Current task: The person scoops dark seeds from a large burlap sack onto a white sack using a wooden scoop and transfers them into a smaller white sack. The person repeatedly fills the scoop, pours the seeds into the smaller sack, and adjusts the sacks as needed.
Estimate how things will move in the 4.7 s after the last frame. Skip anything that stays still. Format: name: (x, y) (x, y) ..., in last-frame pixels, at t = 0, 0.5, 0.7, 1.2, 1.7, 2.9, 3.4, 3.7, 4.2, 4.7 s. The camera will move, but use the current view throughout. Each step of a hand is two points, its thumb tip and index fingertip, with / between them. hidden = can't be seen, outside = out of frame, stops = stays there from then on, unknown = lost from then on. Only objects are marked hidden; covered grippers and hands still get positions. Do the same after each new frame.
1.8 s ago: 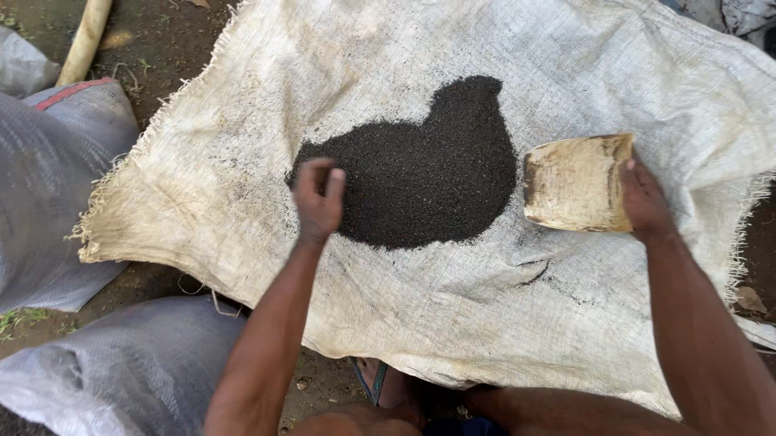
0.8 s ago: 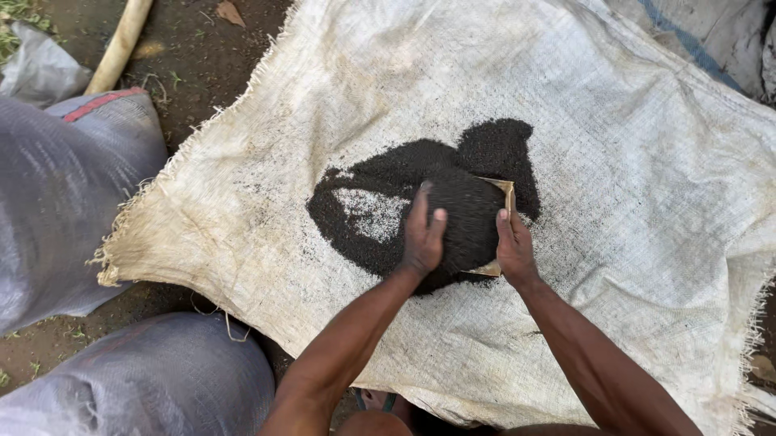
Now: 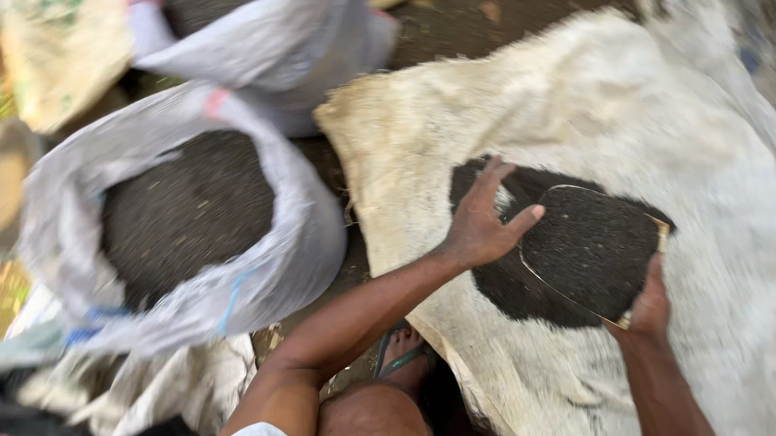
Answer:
curved wooden scoop: (594, 257) (343, 134) (191, 136) outside hidden (624, 259) (596, 241) (539, 179) (130, 201) (481, 141)
large flat frayed off-white sack: (570, 230) (570, 230) (570, 230) (570, 230) (570, 230) (570, 230) (570, 230) (570, 230) (570, 230) (530, 301)
left hand: (539, 212)/(510, 164) (234, 291)/(166, 242) (185, 332)/(188, 315) (137, 363)/(146, 278) (489, 302)/(504, 246) (641, 241)/(633, 210) (543, 183)/(534, 157) (439, 192)/(431, 167) (369, 275)/(351, 251) (422, 242)/(408, 211)
right hand: (656, 254)/(624, 240) (374, 74)/(354, 80) (171, 76)/(192, 77) outside unknown

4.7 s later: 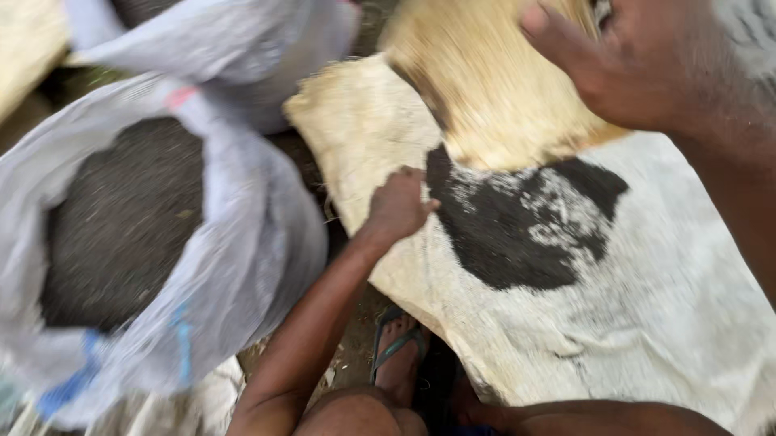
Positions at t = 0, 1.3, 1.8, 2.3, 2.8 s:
large flat frayed off-white sack: (546, 254) (551, 243) (568, 252) (572, 235) (605, 215)
left hand: (439, 205)/(417, 176) (517, 116)/(512, 115) (587, 84)/(572, 97) (499, 124)/(450, 54) (446, 157)/(408, 103)
right hand: (582, 67)/(598, 7) (677, 116)/(718, 94) (728, 145)/(736, 146) (584, 241)/(608, 212) (559, 282)/(562, 283)

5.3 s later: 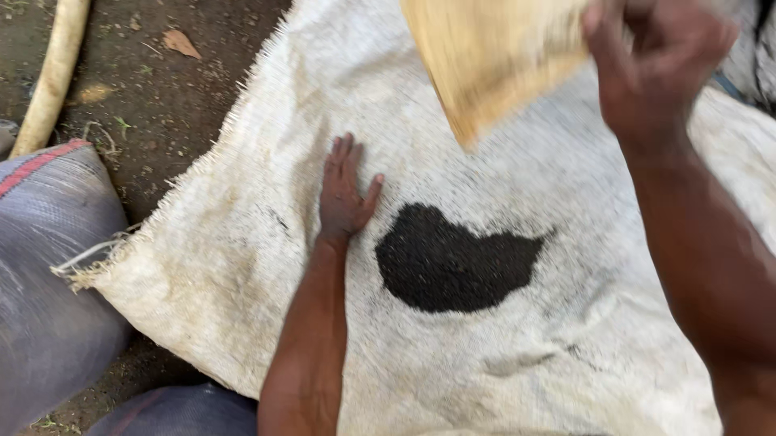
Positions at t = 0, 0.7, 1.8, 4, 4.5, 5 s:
curved wooden scoop: (497, 58) (597, 284) (543, 276) hidden (578, 252) (504, 257)
left hand: (381, 176)/(357, 142) (443, 243)/(432, 214) (452, 260)/(446, 227) (293, 318)/(288, 290) (405, 233)/(396, 204) (493, 267)/(488, 230)
right hand: (580, 20)/(593, 23) (615, 292)/(670, 290) (585, 262)/(587, 237) unknown

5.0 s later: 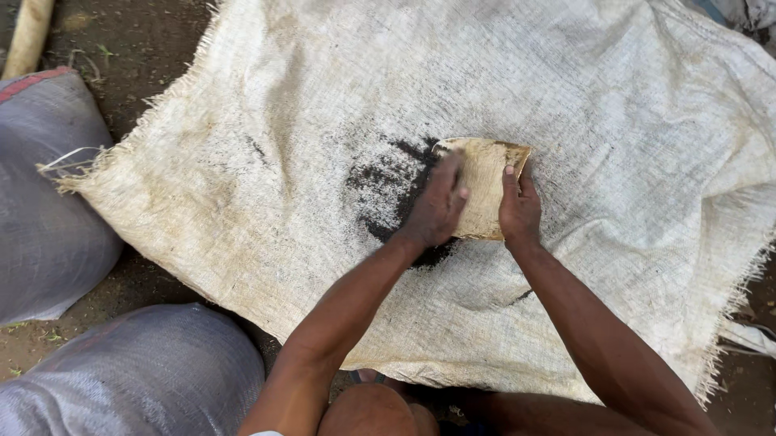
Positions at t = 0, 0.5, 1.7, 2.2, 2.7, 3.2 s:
curved wooden scoop: (483, 188) (543, 190) (511, 234) (496, 214) (412, 182) outside
left hand: (463, 185)/(461, 153) (375, 207)/(374, 179) (414, 180)/(411, 152) (491, 214)/(499, 187) (288, 217)/(293, 191) (171, 363)/(174, 320)
right hand: (512, 171)/(522, 160) (577, 169)/(579, 143) (551, 226)/(559, 207) (535, 211)/(515, 209) (462, 141)/(433, 137) unknown

